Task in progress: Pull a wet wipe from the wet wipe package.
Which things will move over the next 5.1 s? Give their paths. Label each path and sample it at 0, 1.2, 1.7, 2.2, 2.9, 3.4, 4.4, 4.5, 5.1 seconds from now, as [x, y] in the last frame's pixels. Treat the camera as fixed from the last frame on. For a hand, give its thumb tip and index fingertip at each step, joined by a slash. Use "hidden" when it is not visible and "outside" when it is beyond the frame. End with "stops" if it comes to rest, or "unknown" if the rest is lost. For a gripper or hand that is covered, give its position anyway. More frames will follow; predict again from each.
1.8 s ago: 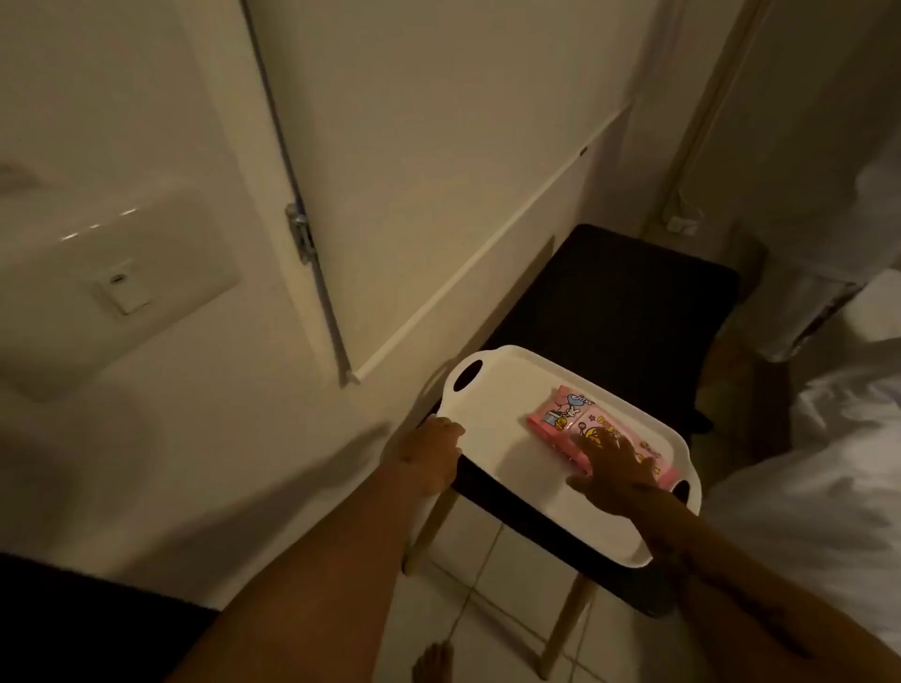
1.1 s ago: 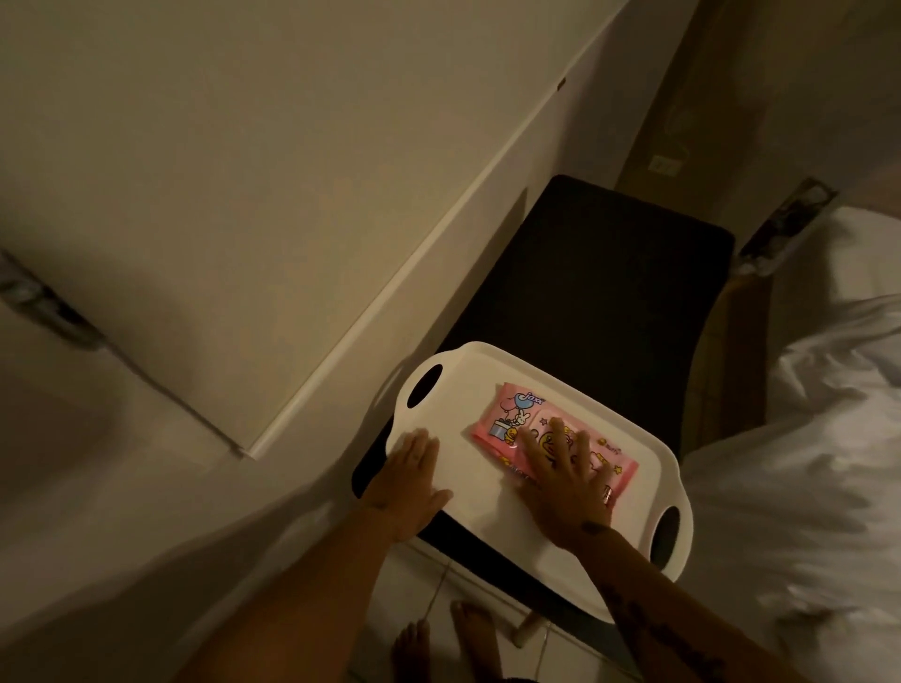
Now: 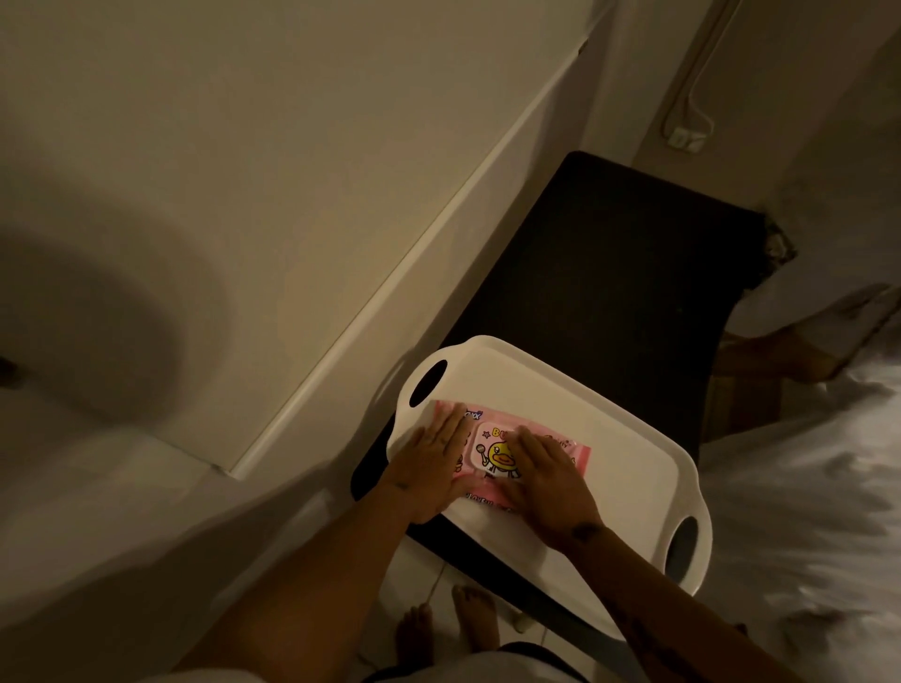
pink wet wipe package: [504, 458] [505, 466] [506, 463] [508, 466] [505, 465] [502, 469] [508, 477] [507, 479] [505, 489]
white wet wipe: hidden hidden hidden [517, 456] [490, 445] [503, 452] [536, 445] [533, 441] [475, 433]
left hand: [482, 477]/[467, 409] [480, 482]/[461, 410] [490, 452]/[493, 407] [511, 471]/[522, 441] [483, 457]/[489, 417] [477, 472]/[481, 418] [476, 452]/[494, 411] [495, 452]/[499, 399] [449, 421]/[453, 417]
right hand: [495, 473]/[508, 426] [550, 424]/[542, 387] [520, 483]/[540, 427] [517, 495]/[550, 438] [512, 456]/[507, 439] [540, 460]/[538, 458] [579, 454]/[578, 454] [575, 450]/[573, 449] [531, 407]/[533, 381]

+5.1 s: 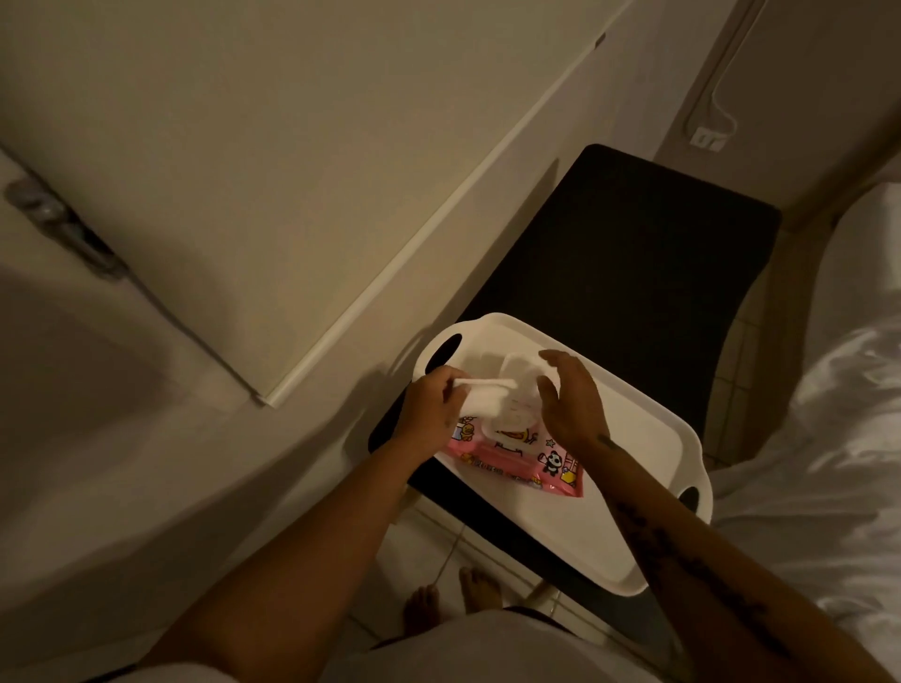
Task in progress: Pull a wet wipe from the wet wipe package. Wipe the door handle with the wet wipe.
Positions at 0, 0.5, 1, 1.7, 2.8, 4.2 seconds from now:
white wet wipe: [486, 396] [454, 411] [448, 414] [460, 417] [482, 392] [443, 385]
left hand: [461, 383]/[465, 380] [430, 408]/[433, 395] [426, 399]/[432, 398] [441, 433]/[450, 396] [439, 401]/[450, 365] [430, 361]/[441, 375]
right hand: [540, 374]/[543, 351] [520, 407]/[522, 374] [503, 462]/[492, 433] [495, 433]/[491, 413] [522, 373]/[510, 389] [468, 357]/[446, 372]

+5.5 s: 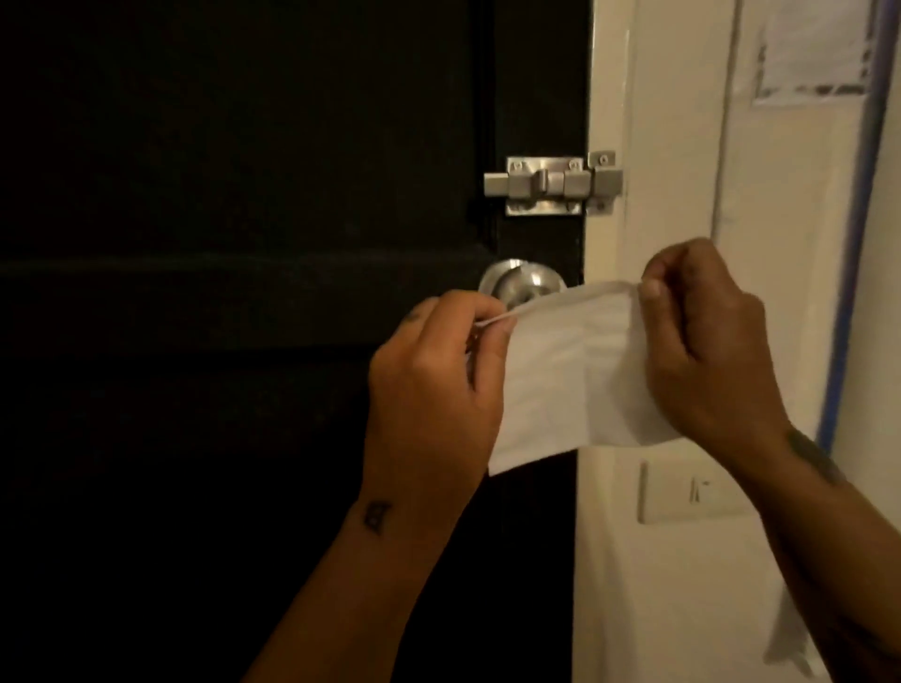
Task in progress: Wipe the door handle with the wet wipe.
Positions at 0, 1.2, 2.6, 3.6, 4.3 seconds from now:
white wet wipe: [580, 373] [493, 280] [516, 283] [505, 279] [567, 252]
left hand: [501, 314]/[499, 316] [409, 259]/[403, 246] [397, 264]/[375, 217] stops
right hand: [645, 277]/[639, 281] [469, 277]/[508, 254] [514, 347]/[488, 305] [471, 313]/[484, 299] [548, 224]/[534, 215]

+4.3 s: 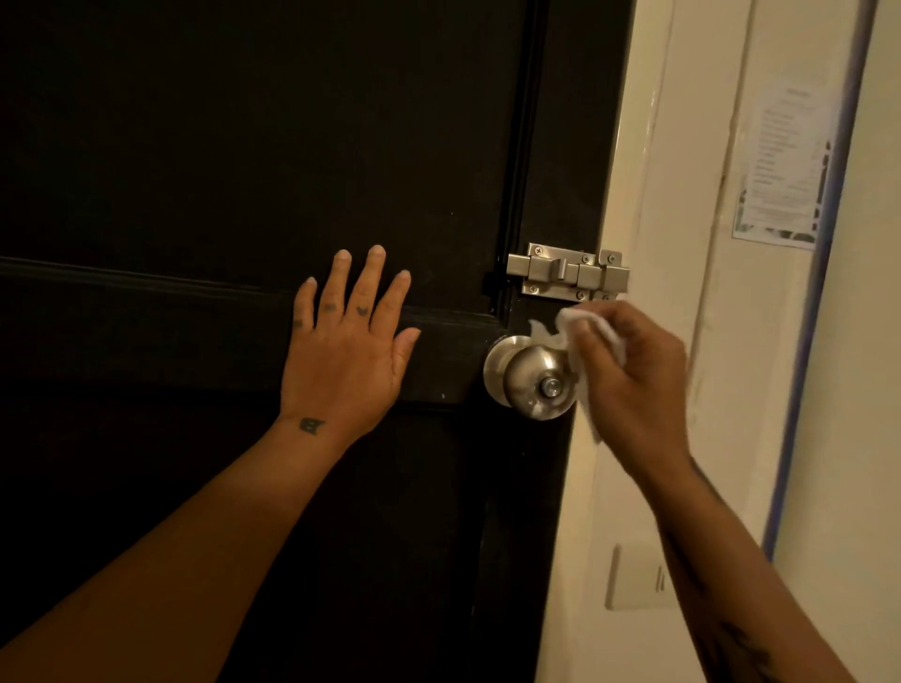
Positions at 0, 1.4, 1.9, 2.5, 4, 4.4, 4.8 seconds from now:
white wet wipe: [587, 345] [532, 405] [517, 360] [518, 351] [543, 414] [549, 380] [553, 407]
right hand: [571, 316]/[560, 306] [526, 436]/[522, 423] [515, 392]/[514, 350] [488, 395]/[494, 371] [533, 469]/[529, 422] [525, 404]/[532, 375] [540, 408]/[514, 400]

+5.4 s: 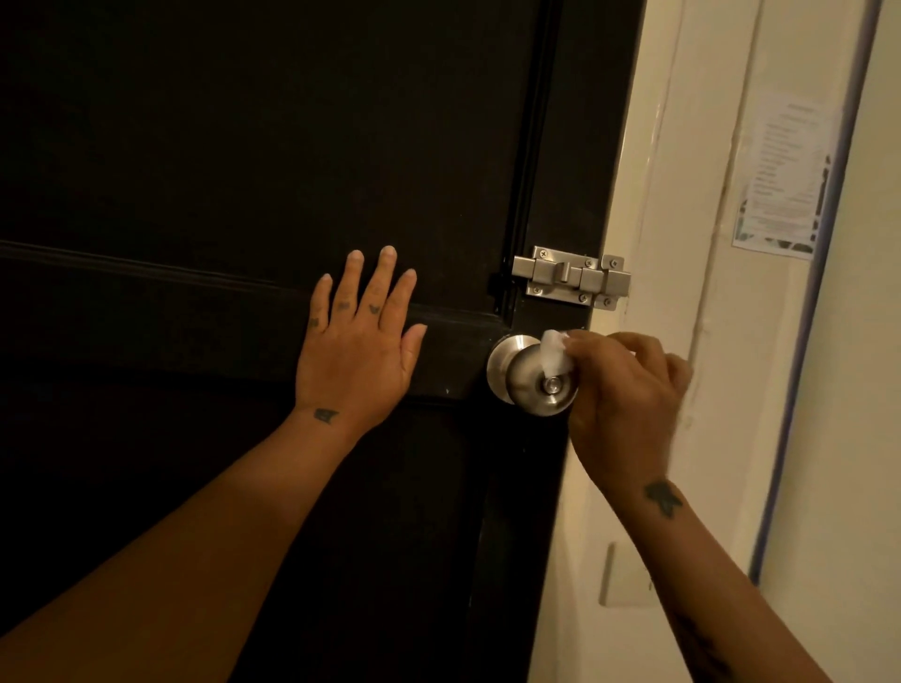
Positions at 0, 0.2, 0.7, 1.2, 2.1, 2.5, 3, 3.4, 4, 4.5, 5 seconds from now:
white wet wipe: [559, 355] [557, 352] [553, 360] [546, 421] [565, 367] [551, 396] [538, 456] [558, 437] [503, 354] [574, 356] [575, 386]
right hand: [577, 347]/[567, 339] [574, 373]/[561, 336] [476, 416]/[521, 350] [557, 371]/[564, 336] [595, 390]/[583, 346] [550, 438]/[560, 381] [561, 405]/[580, 362] [547, 432]/[580, 374] [493, 379]/[488, 343] [589, 381]/[578, 340] [588, 421]/[592, 362]

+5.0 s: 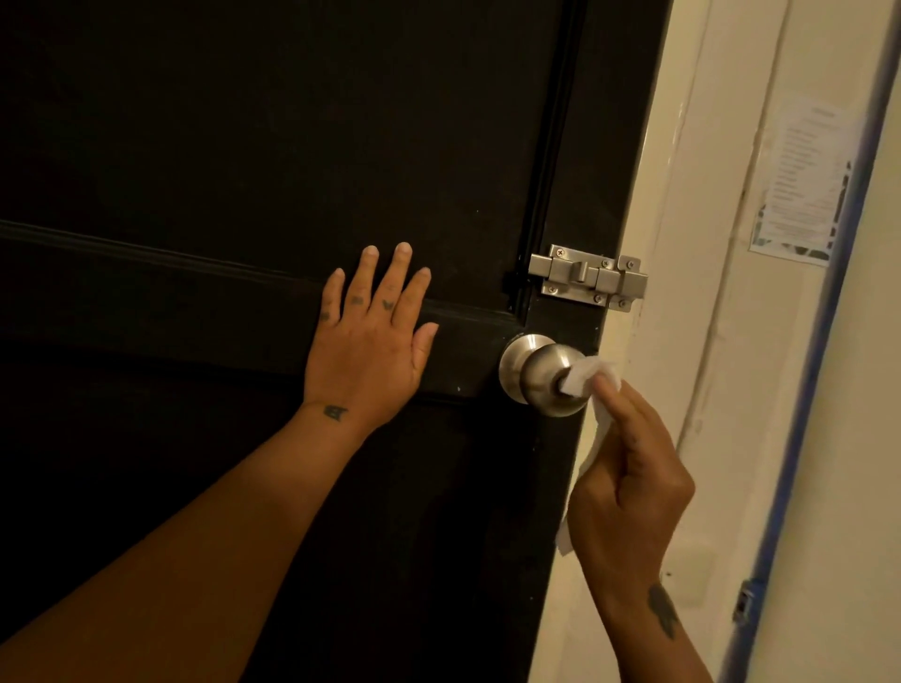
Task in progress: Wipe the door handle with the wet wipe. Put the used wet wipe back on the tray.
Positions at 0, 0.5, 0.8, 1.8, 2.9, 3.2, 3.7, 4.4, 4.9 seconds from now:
white wet wipe: [591, 387] [570, 382] [590, 337] [538, 523] [489, 593] [562, 642] outside outside outside
left hand: [427, 320]/[411, 271] [425, 320]/[409, 270] [426, 322]/[409, 271] [496, 487]/[495, 467] [473, 518]/[484, 530] [537, 580]/[535, 560] outside outside outside
right hand: [603, 424]/[610, 364] [568, 422]/[571, 367] [587, 393]/[596, 336] [558, 530]/[595, 450] [528, 576]/[492, 554] [582, 590]/[551, 573] [759, 672]/[741, 672] outside outside

